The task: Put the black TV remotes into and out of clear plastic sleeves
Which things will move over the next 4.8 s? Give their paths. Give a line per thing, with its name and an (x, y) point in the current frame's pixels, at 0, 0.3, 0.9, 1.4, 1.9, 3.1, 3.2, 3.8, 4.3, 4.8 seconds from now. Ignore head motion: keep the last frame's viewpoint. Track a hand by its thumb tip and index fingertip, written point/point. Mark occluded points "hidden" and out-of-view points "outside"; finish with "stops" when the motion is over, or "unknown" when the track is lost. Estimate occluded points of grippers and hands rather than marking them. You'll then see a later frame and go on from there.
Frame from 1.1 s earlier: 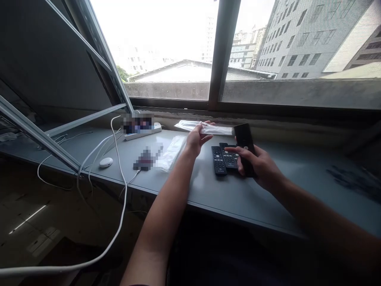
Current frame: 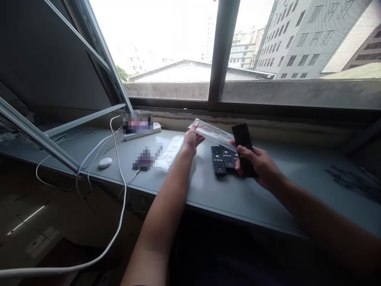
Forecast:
black TV remote: (244, 149) (242, 152) (241, 152) (241, 154) (245, 152) (235, 152) (238, 154) (239, 150) (238, 155) (242, 151)
clear plastic sleeve: (213, 133) (210, 138) (175, 146) (172, 153) stops
left hand: (198, 123)/(200, 125) (205, 135)/(208, 130) (180, 141)/(179, 133) (205, 130)/(202, 129) (230, 127)/(229, 135) (216, 138)/(217, 140) (215, 139)/(217, 141) (210, 139)/(212, 143) stops

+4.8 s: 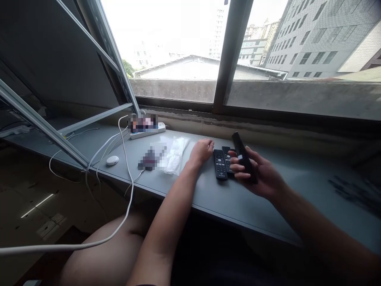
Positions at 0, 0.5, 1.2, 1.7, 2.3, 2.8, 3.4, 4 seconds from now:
black TV remote: (244, 158) (241, 157) (242, 156) (243, 159) (239, 158) (238, 158) (239, 159) (234, 159)
right hand: (243, 150)/(231, 150) (241, 154)/(229, 150) (244, 151)/(231, 149) (245, 153)/(232, 149) (241, 154)/(230, 152) (240, 154)/(230, 152) (239, 154)/(229, 151) (237, 154)/(226, 152)

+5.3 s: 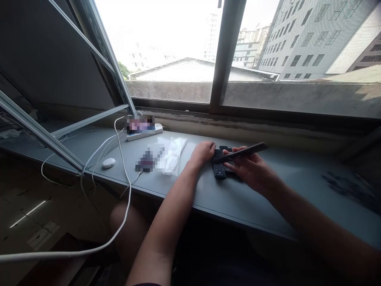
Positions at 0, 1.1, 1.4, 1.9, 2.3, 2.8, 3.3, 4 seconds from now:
black TV remote: (239, 153) (237, 154) (236, 154) (236, 156) (232, 160) (234, 160) (239, 156) (239, 156)
right hand: (238, 157)/(241, 150) (233, 161)/(233, 152) (233, 159)/(232, 151) (238, 151)/(230, 153) (235, 153)/(229, 156) (234, 154)/(228, 154) (231, 163)/(228, 153) (226, 166)/(223, 157)

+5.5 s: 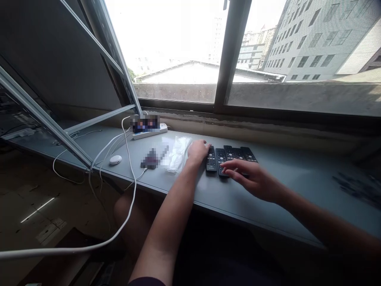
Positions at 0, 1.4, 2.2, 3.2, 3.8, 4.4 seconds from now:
black TV remote: (230, 156) (229, 164) (229, 163) (228, 159) (230, 160) (230, 163)
black TV remote: (238, 155) (237, 155) (238, 158) (238, 156) (241, 160) (242, 165)
left hand: (211, 144)/(206, 144) (227, 148)/(229, 152) (227, 152)/(229, 152) (222, 149)/(222, 148) (224, 153)/(223, 150) (206, 137)/(201, 134)
right hand: (226, 173)/(219, 169) (228, 176)/(223, 159) (230, 172)/(227, 158) stops

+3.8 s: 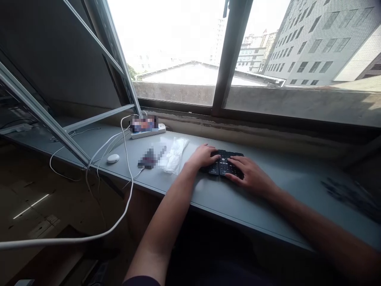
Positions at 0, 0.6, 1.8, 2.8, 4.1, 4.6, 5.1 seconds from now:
clear plastic sleeve: (175, 156) (175, 156) (173, 156) (234, 149) (217, 146) (217, 145) (222, 146)
black TV remote: (240, 156) (245, 171) stops
left hand: (220, 156)/(219, 153) (203, 139)/(199, 137) (196, 142)/(187, 131) (236, 146)/(237, 140) (227, 145)/(231, 145) (225, 140)/(226, 145) (228, 141)/(226, 145)
right hand: (226, 175)/(226, 161) (226, 175)/(226, 161) (229, 173)/(225, 162) (237, 165)/(238, 164) (242, 162)/(235, 154) stops

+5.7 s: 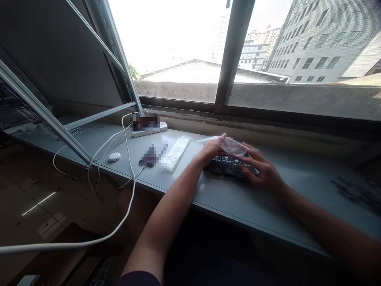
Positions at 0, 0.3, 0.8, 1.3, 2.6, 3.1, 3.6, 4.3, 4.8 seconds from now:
clear plastic sleeve: (226, 145) (228, 146) (226, 145) (228, 143) (208, 134) stops
black TV remote: (251, 168) (251, 168) (251, 168) (251, 168) (250, 162) (257, 153) (256, 156) (253, 156) (255, 154)
left hand: (228, 134)/(233, 141) (231, 138)/(239, 141) (208, 130)/(216, 129) (216, 128)/(223, 131) (206, 129)/(207, 125) (207, 129)/(206, 128) stops
right hand: (240, 166)/(232, 157) (238, 168)/(231, 156) (239, 168)/(234, 154) (241, 166)/(235, 152) (246, 160)/(251, 149) (254, 149)/(253, 151) (256, 149)/(244, 152) (257, 149)/(246, 150) (256, 150)/(247, 148)

